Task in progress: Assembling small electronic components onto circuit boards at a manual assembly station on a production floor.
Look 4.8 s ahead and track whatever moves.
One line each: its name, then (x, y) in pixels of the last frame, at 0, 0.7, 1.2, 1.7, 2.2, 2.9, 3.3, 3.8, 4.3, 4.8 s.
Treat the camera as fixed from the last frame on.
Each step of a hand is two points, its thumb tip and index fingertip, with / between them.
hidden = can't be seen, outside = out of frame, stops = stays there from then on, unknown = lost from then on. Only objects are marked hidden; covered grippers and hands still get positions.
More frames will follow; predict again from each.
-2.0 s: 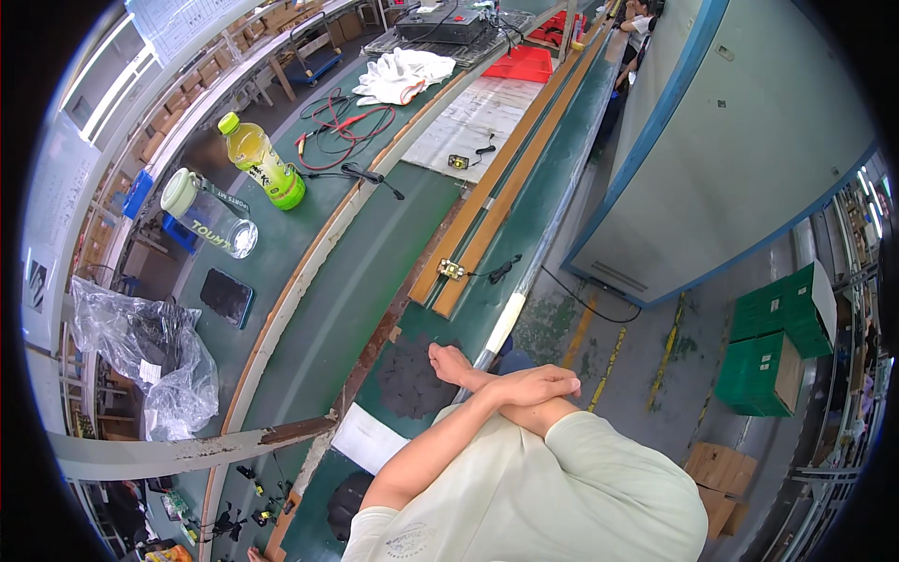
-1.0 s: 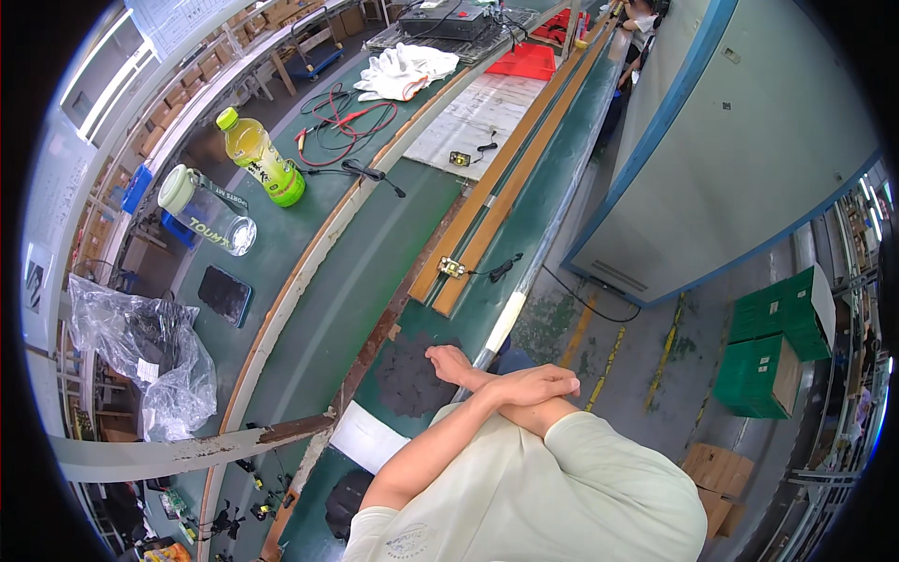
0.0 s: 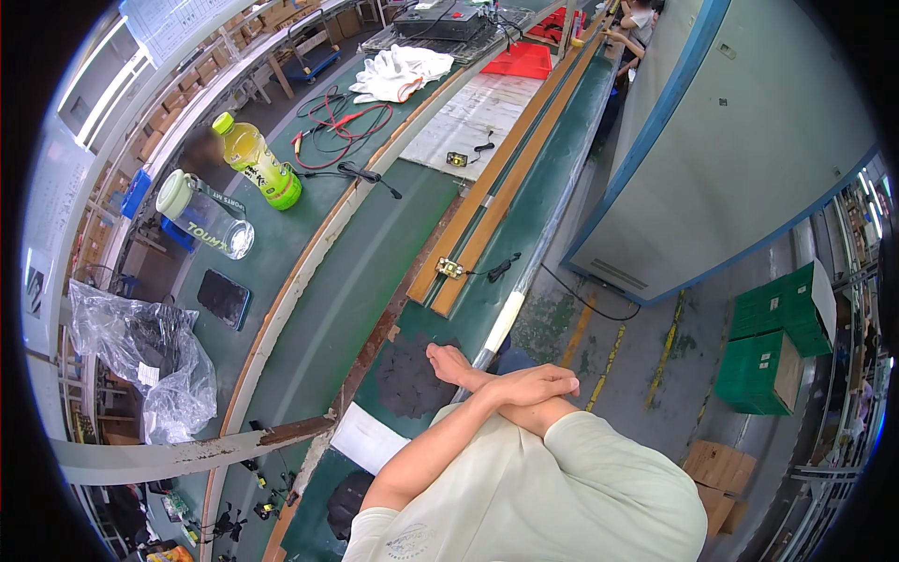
left hand: (575, 385)/(570, 398) (574, 384)/(571, 397) (574, 384)/(571, 396) (573, 382)/(571, 394) (573, 380)/(571, 394) (571, 385)/(571, 399) (577, 388)/(575, 400) (590, 374)/(587, 387) (570, 357)/(571, 374) (533, 351)/(537, 351)

